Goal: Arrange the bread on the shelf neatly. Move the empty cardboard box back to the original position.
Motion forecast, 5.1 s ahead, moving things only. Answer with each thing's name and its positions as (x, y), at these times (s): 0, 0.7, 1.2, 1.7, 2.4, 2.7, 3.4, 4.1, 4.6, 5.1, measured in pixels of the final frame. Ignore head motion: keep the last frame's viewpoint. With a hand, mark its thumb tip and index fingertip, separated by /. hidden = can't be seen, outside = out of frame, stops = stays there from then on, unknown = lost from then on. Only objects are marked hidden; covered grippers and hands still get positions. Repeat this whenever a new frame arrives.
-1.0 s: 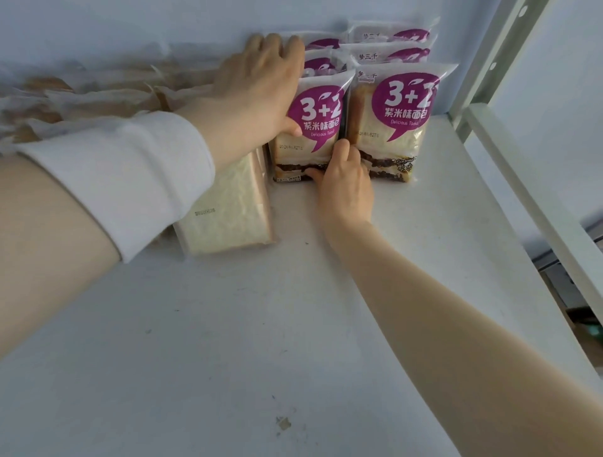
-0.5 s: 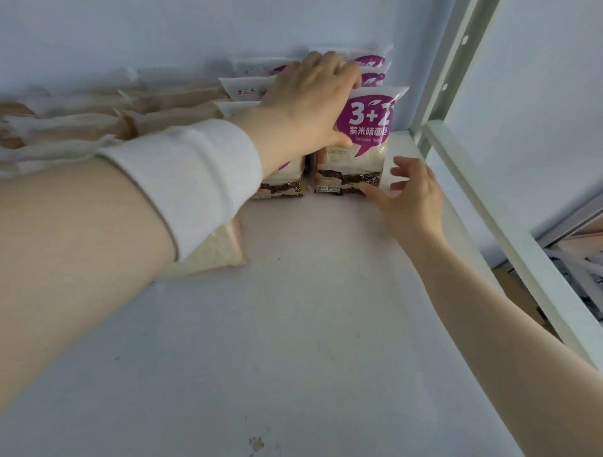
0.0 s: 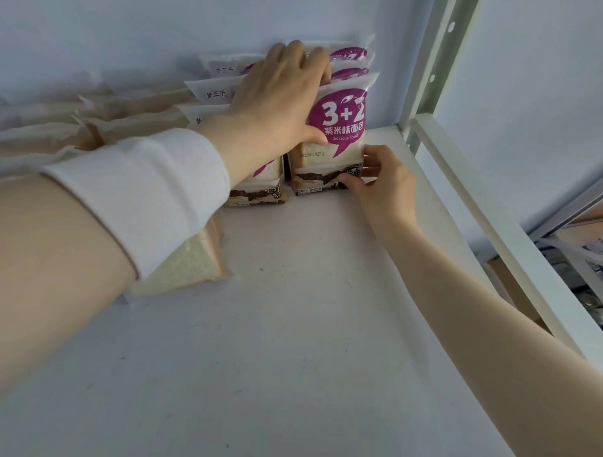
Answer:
purple 3+2 bread packet: (330, 137) (322, 168) (322, 168) hidden hidden hidden hidden hidden hidden hidden
left hand: (328, 139)/(319, 72) (320, 183)/(329, 123) outside outside outside outside outside outside outside unknown
right hand: (343, 174)/(358, 150) (367, 227)/(395, 182) outside outside outside outside outside outside outside outside

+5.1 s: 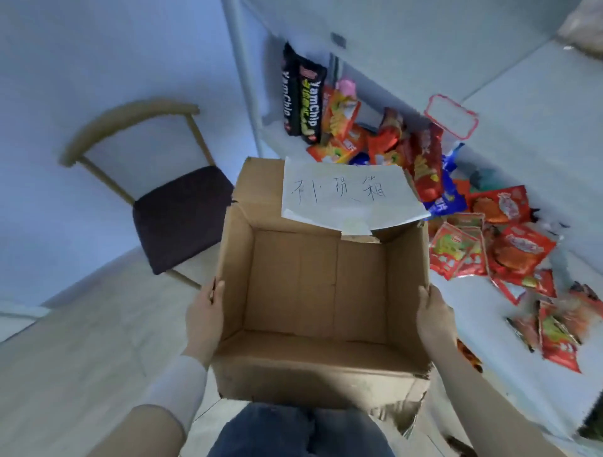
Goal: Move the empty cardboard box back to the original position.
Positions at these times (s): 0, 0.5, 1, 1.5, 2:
open cardboard box with paper label: (323, 287) (190, 205) (163, 181) (171, 185) (173, 187)
left hand: (219, 281)/(215, 274) (82, 238)/(82, 236) (75, 207)/(75, 210) (99, 211)/(98, 213) (106, 212)/(105, 217)
right hand: (423, 288)/(425, 288) (258, 161)/(265, 167) (212, 138)/(221, 144) (215, 156)/(224, 163) (213, 155)/(222, 162)

